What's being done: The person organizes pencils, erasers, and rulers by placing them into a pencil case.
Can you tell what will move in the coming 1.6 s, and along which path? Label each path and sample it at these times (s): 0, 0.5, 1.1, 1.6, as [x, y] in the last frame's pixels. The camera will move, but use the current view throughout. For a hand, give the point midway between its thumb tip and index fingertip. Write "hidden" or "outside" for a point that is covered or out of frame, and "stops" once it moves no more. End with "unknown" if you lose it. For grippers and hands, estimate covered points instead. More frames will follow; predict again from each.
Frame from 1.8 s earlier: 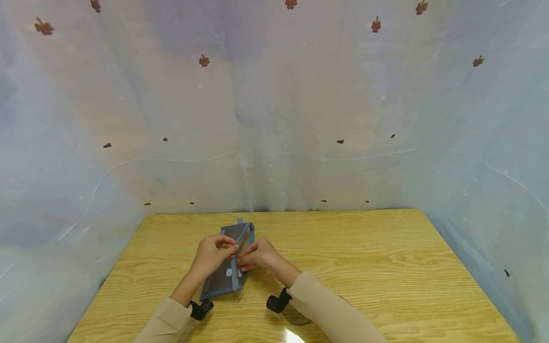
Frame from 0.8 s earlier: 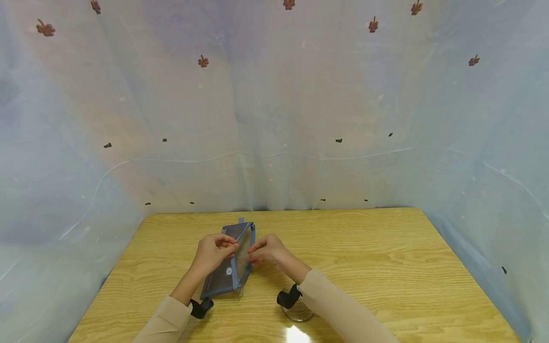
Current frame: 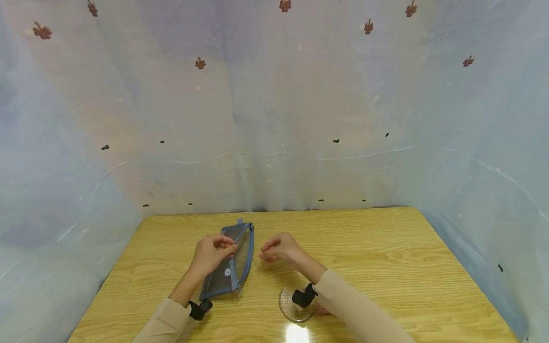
right hand: [257, 253] [269, 254] [286, 252] [297, 253]

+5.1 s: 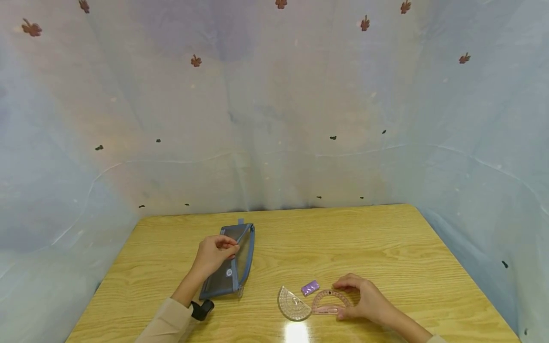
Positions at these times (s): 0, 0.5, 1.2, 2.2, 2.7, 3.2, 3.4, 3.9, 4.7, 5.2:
pink transparent protractor: [332, 303] [332, 303] [331, 303] [334, 302] [337, 301] [340, 299] [341, 298] [343, 296] [345, 291] [346, 289]
right hand: [332, 304] [330, 305] [329, 305] [330, 304] [333, 302] [339, 297] [341, 297] [345, 296] [349, 283] [351, 282]

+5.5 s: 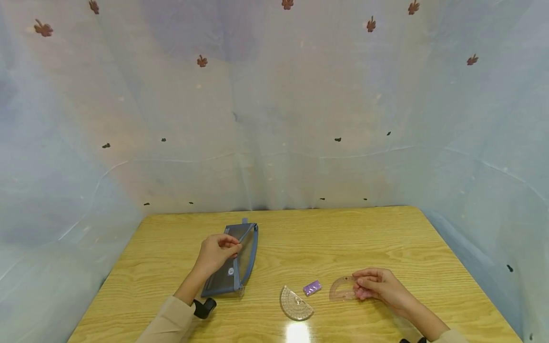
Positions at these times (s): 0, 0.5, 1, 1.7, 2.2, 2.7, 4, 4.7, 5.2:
pink transparent protractor: [347, 289] [346, 280] [341, 273] [332, 265] [323, 260] [317, 256] [296, 246] [286, 244] [276, 244]
right hand: [353, 281] [353, 273] [350, 266] [342, 259] [332, 254] [325, 249] [302, 240] [292, 237] [281, 237]

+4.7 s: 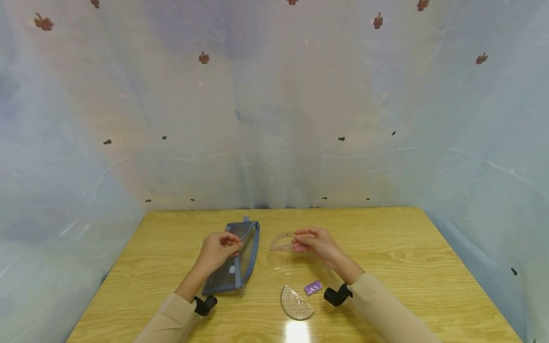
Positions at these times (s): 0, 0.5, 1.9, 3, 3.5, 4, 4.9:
pink transparent protractor: [287, 243] [277, 243] [258, 242] [249, 244] [248, 244] [245, 245] hidden
right hand: [293, 237] [282, 237] [265, 235] [253, 233] [251, 233] stops

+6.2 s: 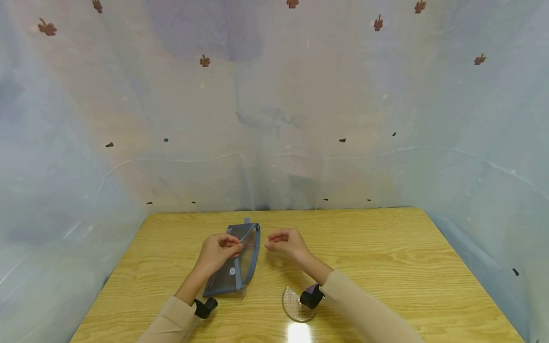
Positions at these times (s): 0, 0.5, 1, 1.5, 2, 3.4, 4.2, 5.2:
purple eraser: [312, 289] [312, 289] [312, 289] [312, 289] [312, 289] [314, 289] [314, 287] [296, 269]
right hand: [263, 243] [273, 250] [286, 258] [298, 265] [307, 269] [313, 289] [313, 288] [295, 271]

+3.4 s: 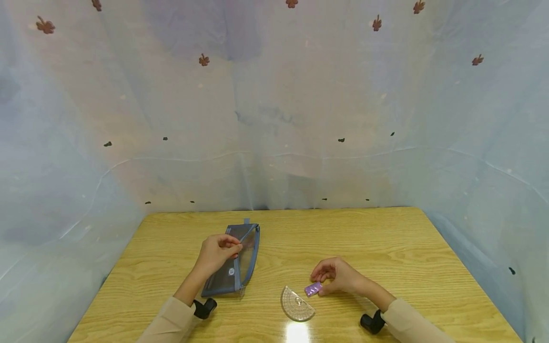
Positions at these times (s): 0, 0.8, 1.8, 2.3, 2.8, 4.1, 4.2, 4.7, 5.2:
purple eraser: [313, 289] [313, 287] [295, 269] [290, 265] [284, 262] [255, 256] [254, 256] [248, 259] [246, 260]
right hand: [312, 288] [312, 287] [294, 270] [289, 267] [283, 263] [253, 257] [251, 257] [247, 260] [244, 261]

